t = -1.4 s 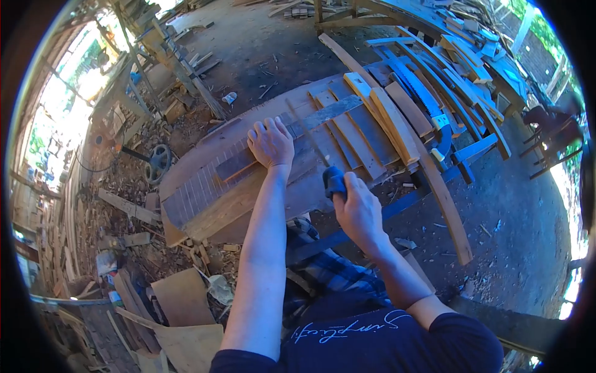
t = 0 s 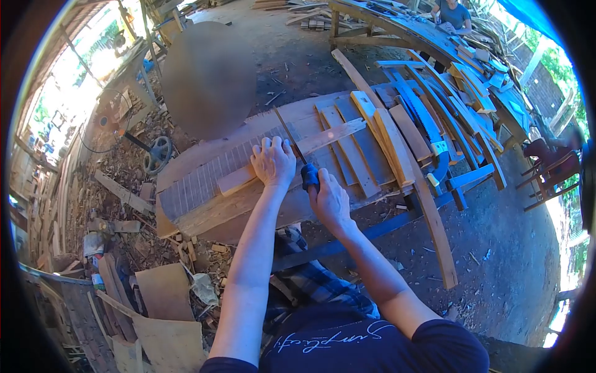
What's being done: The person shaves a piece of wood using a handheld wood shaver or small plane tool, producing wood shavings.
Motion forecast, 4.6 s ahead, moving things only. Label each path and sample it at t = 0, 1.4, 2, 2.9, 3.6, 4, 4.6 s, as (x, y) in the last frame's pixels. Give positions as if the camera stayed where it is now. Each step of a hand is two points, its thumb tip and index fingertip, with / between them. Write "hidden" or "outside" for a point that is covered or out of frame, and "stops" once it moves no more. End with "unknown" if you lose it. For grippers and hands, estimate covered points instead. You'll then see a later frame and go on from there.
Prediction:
hand saw with blue wrapped handle: (304, 160) (304, 154) (304, 158) (301, 153) (297, 144) (299, 146) (309, 173)
right hand: (311, 182)/(319, 179) (307, 170)/(314, 163) (307, 174)/(315, 167) (307, 164)/(313, 158) (301, 159)/(308, 155) (302, 164)/(311, 159) (312, 192)/(321, 188)

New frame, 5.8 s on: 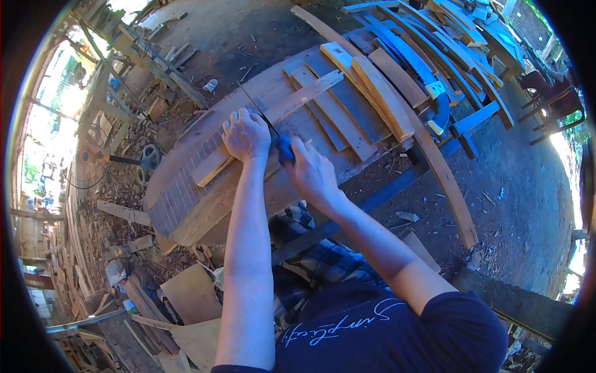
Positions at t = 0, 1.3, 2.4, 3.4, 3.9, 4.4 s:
hand saw with blue wrapped handle: (279, 138) (271, 128) (274, 131) (291, 156) (279, 135) (282, 138)
right hand: (286, 158)/(295, 150) (280, 148)/(287, 138) (284, 151)/(290, 141) (297, 179)/(304, 169) (290, 159)/(298, 152) (295, 163)/(300, 150)

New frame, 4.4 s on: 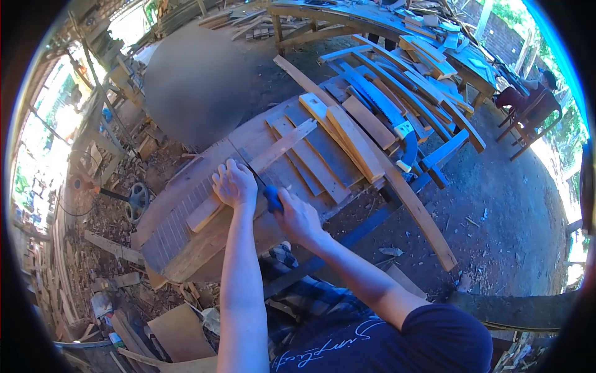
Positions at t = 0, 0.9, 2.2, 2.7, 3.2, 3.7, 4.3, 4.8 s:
hand saw with blue wrapped handle: (264, 186) (273, 198) (256, 175) (262, 185) (260, 182) (271, 196) (265, 185) (278, 202)
right hand: (276, 208)/(280, 196) (283, 219)/(289, 211) (264, 196)/(270, 188) (271, 210)/(277, 199) (268, 206)/(275, 198) (278, 220)/(286, 212) (276, 212)/(281, 200) (285, 225)/(290, 212)

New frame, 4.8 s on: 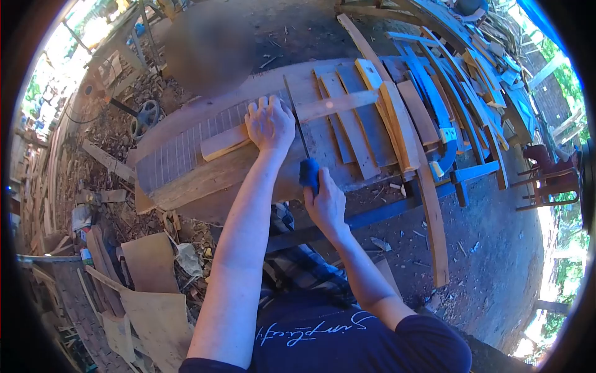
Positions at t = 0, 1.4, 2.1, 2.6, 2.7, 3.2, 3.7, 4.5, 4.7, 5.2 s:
hand saw with blue wrapped handle: (306, 156) (310, 146) (308, 138) (312, 144) (311, 141) (298, 117) (305, 130) (370, 189) (369, 192) (363, 191)
narrow wooden slat with jagged end: (292, 116) (294, 117) (292, 115) (293, 114) (296, 114) (295, 115) (295, 115) (301, 113) (306, 116) (286, 120)
left hand: (279, 106)/(276, 109) (282, 102)/(276, 107) (280, 103)/(277, 108) (278, 100)/(276, 105) (278, 102)/(275, 107) (278, 103)/(275, 107) (277, 102)/(274, 108) (290, 106)/(278, 109) (298, 118)/(285, 113) (293, 114)/(285, 105)
right hand: (306, 183)/(315, 171) (315, 175)/(326, 169) (312, 163)/(323, 158) (318, 170)/(329, 164) (315, 167)/(327, 159) (302, 137)/(312, 132) (311, 155)/(321, 148) (370, 222)/(376, 213) (371, 223)/(376, 213) (367, 218)/(369, 211)

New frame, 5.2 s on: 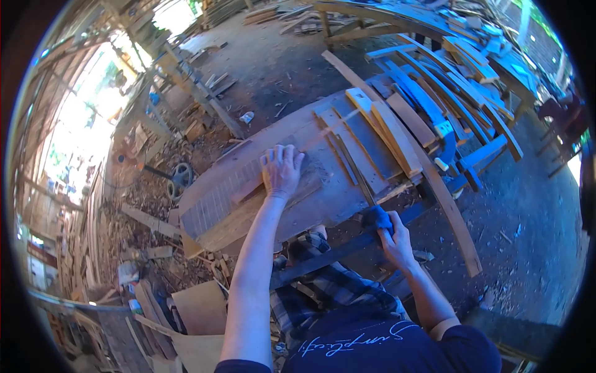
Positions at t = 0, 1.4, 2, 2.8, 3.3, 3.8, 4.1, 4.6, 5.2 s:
hand saw with blue wrapped handle: (371, 203) (347, 224) (346, 226) (311, 171) (309, 173) (306, 168) (300, 158) (302, 164) (300, 156)
narrow wooden slat with jagged end: (293, 160) (276, 172) (276, 172) (298, 155) stops
left hand: (299, 154)/(291, 149) outside (371, 362)/(399, 362) (292, 154)/(290, 151) (286, 150)/(284, 153) stops
right hand: (379, 225)/(381, 219) (361, 244)/(359, 235) (356, 245)/(356, 236) (319, 191)/(329, 186) (315, 193)/(324, 186) (312, 187)/(319, 181) (307, 175)/(314, 170) (308, 181)/(317, 177) (308, 175)/(316, 170)

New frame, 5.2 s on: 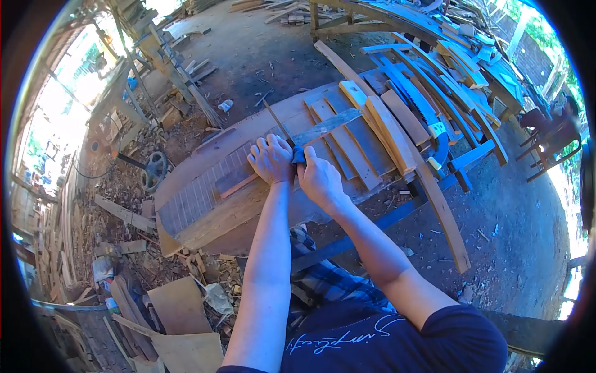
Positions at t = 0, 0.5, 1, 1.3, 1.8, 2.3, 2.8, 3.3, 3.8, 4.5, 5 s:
hand saw with blue wrapped handle: (295, 147) (302, 160) (301, 160) (295, 149) (295, 149) (293, 148) (294, 147) (297, 151) (296, 149) (297, 149) (302, 155)
left hand: (275, 138)/(273, 144) (275, 138)/(273, 144) (277, 139)/(275, 143) (281, 142)/(274, 143) (68, 122)/(66, 120) (223, 13)/(217, 10) (283, 138)/(277, 139) (278, 137)/(274, 143) stops
right hand: (303, 168)/(311, 163) (309, 179)/(317, 173) (307, 178)/(314, 168) (300, 166)/(307, 157) (300, 167)/(308, 158) (298, 168)/(307, 157) (300, 167)/(308, 159) (305, 170)/(313, 163) (304, 170)/(313, 164) (304, 168)/(313, 162) (309, 172)/(317, 168)

